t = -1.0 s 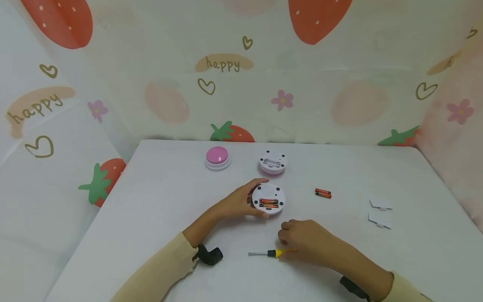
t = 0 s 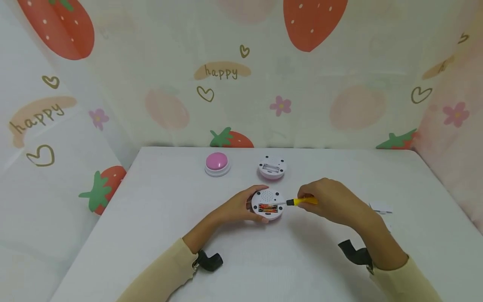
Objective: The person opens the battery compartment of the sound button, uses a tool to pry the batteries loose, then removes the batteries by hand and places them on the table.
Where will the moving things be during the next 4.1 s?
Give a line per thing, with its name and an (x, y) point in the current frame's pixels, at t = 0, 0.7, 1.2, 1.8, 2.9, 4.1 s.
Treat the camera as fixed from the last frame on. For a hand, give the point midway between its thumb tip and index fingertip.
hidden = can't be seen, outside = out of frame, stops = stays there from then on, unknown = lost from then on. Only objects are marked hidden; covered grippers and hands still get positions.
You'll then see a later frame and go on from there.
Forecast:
right hand: (293, 204) (292, 196) (289, 199) (289, 196) stops

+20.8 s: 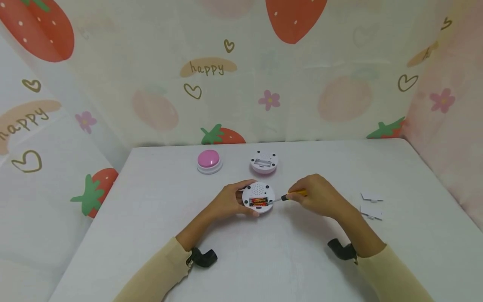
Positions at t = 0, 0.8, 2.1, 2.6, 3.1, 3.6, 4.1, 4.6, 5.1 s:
yellow-handled screwdriver: (289, 196) (289, 196) (264, 245) (262, 247) stops
right hand: (282, 194) (284, 200) (263, 243) (259, 244) (256, 228) (260, 195) stops

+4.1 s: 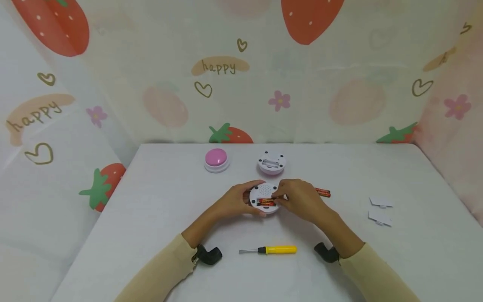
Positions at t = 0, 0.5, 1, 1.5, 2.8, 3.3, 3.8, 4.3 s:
orange and black battery: (266, 200) (266, 200) (269, 198) (277, 191) (323, 202) (323, 202) (322, 199) (322, 198)
right hand: (268, 197) (268, 197) (271, 195) (278, 191) (321, 199) (321, 200) (321, 200) (318, 197)

